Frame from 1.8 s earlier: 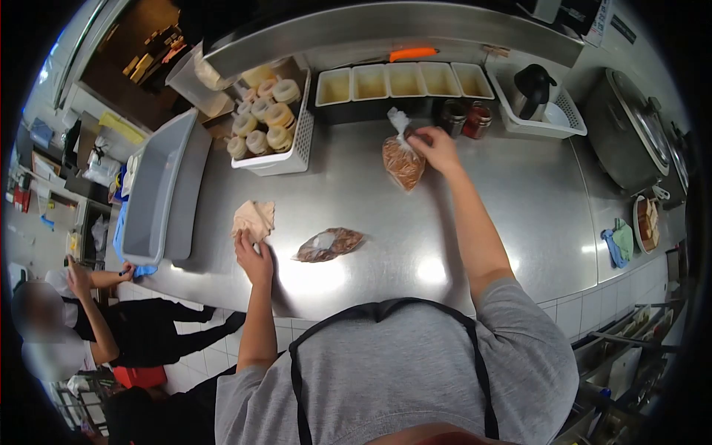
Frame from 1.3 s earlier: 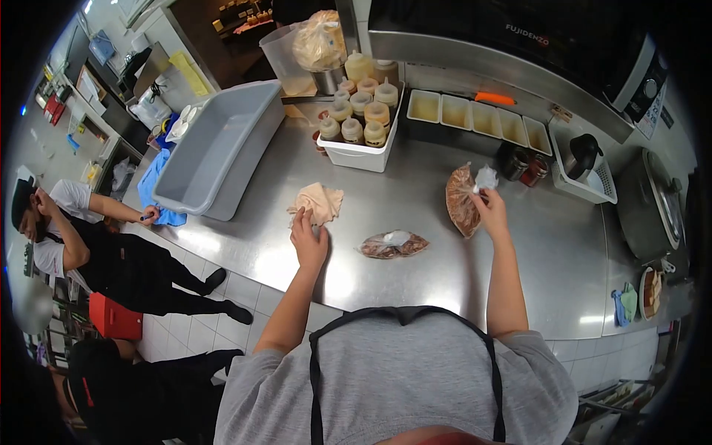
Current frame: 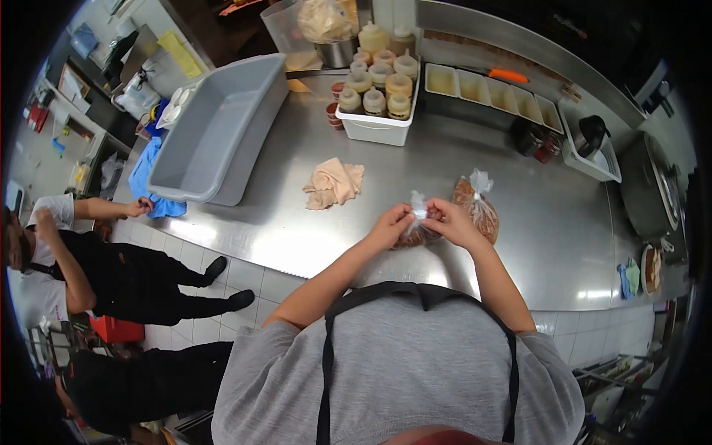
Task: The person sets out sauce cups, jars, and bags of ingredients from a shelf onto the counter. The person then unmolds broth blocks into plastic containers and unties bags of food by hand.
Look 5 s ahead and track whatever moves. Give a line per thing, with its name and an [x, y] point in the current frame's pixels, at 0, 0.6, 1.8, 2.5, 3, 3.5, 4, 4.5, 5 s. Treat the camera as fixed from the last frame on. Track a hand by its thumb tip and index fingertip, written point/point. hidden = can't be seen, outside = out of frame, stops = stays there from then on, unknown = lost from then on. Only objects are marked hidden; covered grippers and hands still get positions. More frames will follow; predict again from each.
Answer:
large knotted bag of brown food: [477, 211] [477, 211] [477, 211] [465, 210] [439, 238] [442, 238] [431, 244] [426, 242] [423, 247]
small knotted bag of dark food: [416, 228] [430, 242] [414, 229] [406, 196] stops
left hand: [413, 216]/[416, 211] [422, 223]/[425, 210] [410, 218]/[409, 208] [447, 217]/[447, 192] [437, 211]/[435, 206] [448, 238]/[440, 209] [434, 230]/[431, 230] [424, 219]/[414, 212] [425, 235]/[426, 225]
right hand: [425, 221]/[424, 211] [430, 223]/[433, 217] [433, 216]/[435, 211] [466, 195]/[471, 196] [438, 215]/[448, 204] [445, 234]/[442, 216] [447, 203]/[455, 198] [422, 237]/[428, 224] [426, 240]/[429, 229]

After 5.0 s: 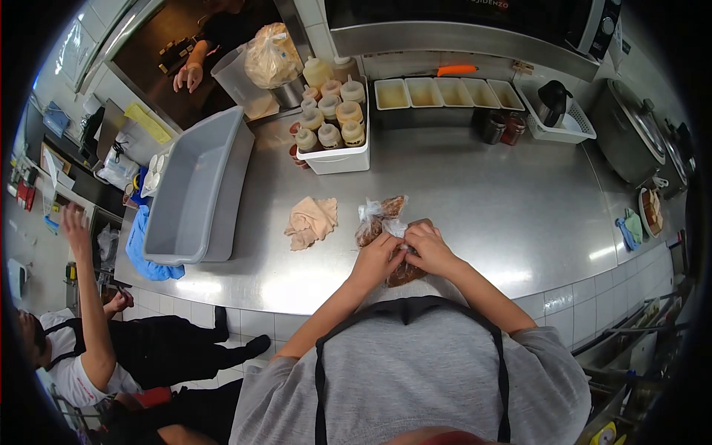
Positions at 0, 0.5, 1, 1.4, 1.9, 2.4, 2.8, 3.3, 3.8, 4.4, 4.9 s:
left hand: [403, 251]/[402, 242] [403, 242]/[403, 233] [405, 241]/[406, 228] [406, 241]/[404, 232] [407, 248]/[404, 241] [412, 244]/[410, 238] [414, 242]/[413, 235] [417, 238]/[417, 231] [405, 231]/[405, 223] [413, 236]/[410, 231] [412, 236]/[408, 235]
right hand: [407, 256]/[407, 244] [407, 246]/[408, 240] [410, 242]/[406, 240] [409, 242]/[411, 237] [412, 249]/[415, 241] [414, 247]/[421, 237] [416, 247]/[422, 240] [420, 240]/[428, 233] [420, 247]/[423, 238] [420, 238]/[421, 230] [422, 239]/[420, 233]

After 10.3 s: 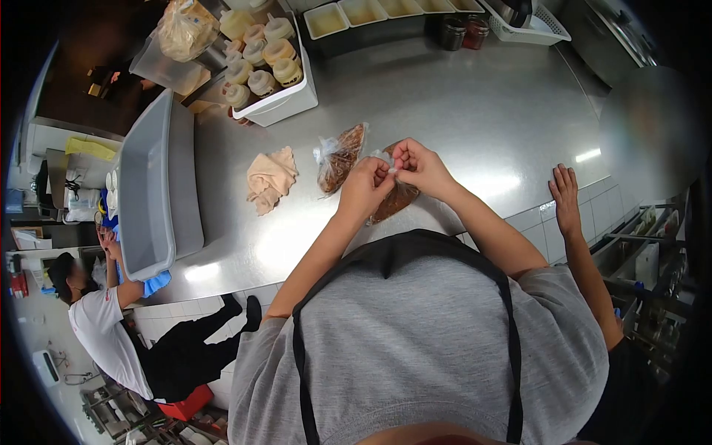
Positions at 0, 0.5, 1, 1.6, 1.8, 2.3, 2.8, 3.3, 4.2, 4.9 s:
large knotted bag of brown food: [394, 191] [399, 188] [404, 192] [399, 195] [398, 193] [380, 202] [391, 191] [395, 192] stops
left hand: [393, 177]/[385, 168] [389, 179]/[387, 174] [395, 189]/[393, 183] [397, 185]/[396, 176] [397, 179]/[395, 171] [369, 156]/[368, 149] [387, 184]/[386, 176] [388, 184]/[384, 177] [387, 184]/[389, 185] [390, 190]/[386, 189]
right hand: [396, 174]/[395, 158] [399, 182]/[397, 170] [401, 195]/[401, 186] [399, 189]/[404, 180] [398, 184]/[402, 174] [396, 184]/[394, 170] [398, 183]/[401, 172] [397, 183]/[395, 172] [397, 186]/[393, 178] [398, 194]/[393, 183]

